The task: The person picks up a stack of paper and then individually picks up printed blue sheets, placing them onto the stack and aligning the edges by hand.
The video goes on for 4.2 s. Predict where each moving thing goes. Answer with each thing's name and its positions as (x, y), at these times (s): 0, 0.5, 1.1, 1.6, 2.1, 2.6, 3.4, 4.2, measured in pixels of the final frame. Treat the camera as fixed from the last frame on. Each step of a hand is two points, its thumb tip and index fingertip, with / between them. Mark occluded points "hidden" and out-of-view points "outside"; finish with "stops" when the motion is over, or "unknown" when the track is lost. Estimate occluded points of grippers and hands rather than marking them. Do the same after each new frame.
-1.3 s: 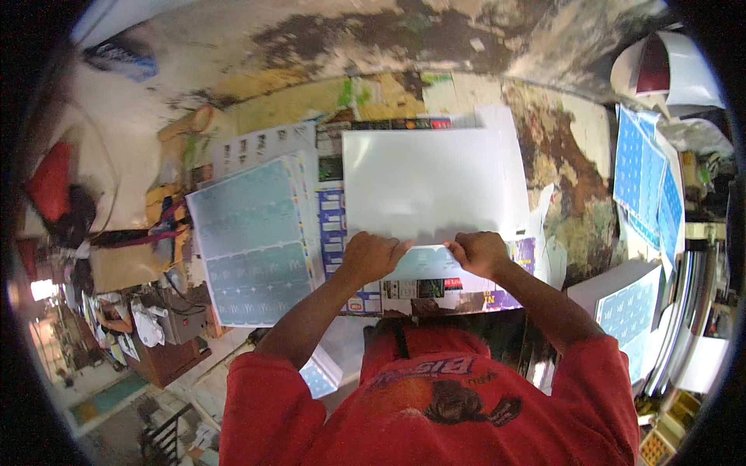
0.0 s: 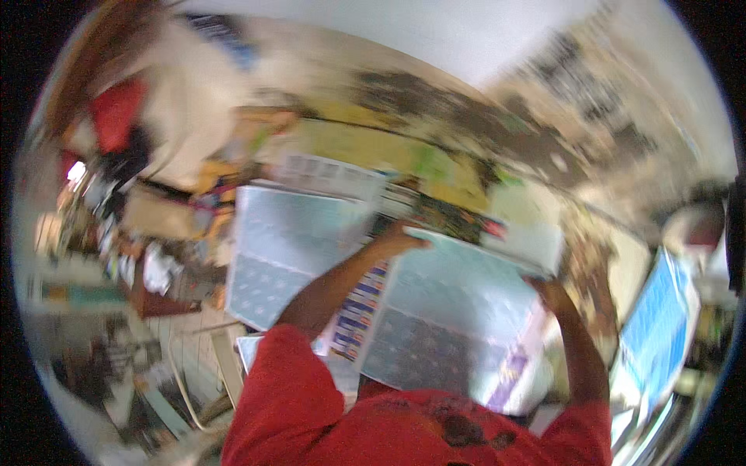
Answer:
stack of pale blue printed sheets with white backs: (449, 317) (434, 341) (442, 314) (321, 258) (338, 257) (319, 248) (297, 248) (577, 420)
left hand: (428, 243)/(426, 234) (422, 269)/(430, 245) (357, 323)/(345, 312) (215, 277)/(200, 274) (266, 311)/(274, 307) (218, 323)/(209, 310) (361, 281)/(352, 246) (622, 434)/(621, 397)
right hand: (529, 276)/(529, 264) (503, 303)/(516, 274) (510, 263)/(507, 260) (352, 198)/(369, 185) (266, 196)/(282, 178) (285, 183)/(318, 142) (302, 295)/(335, 250) outside

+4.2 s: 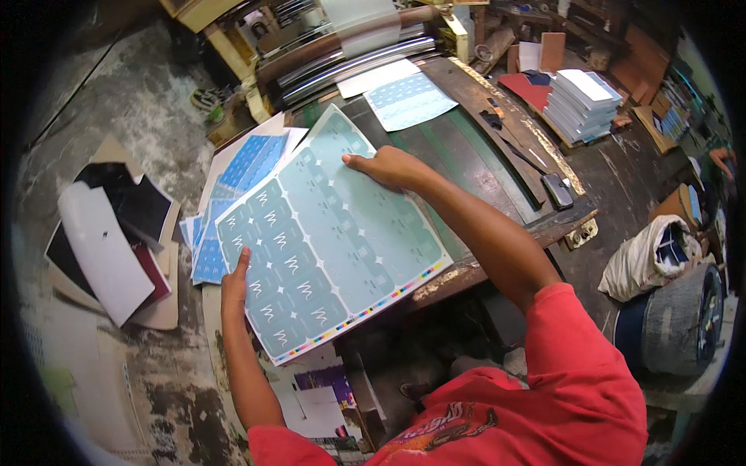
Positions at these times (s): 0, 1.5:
stack of pale blue printed sheets with white backs: (326, 239) (341, 249)
left hand: (247, 254)/(248, 273) (263, 375)/(255, 378)
right hand: (345, 162)/(378, 185) (478, 338)/(483, 338)

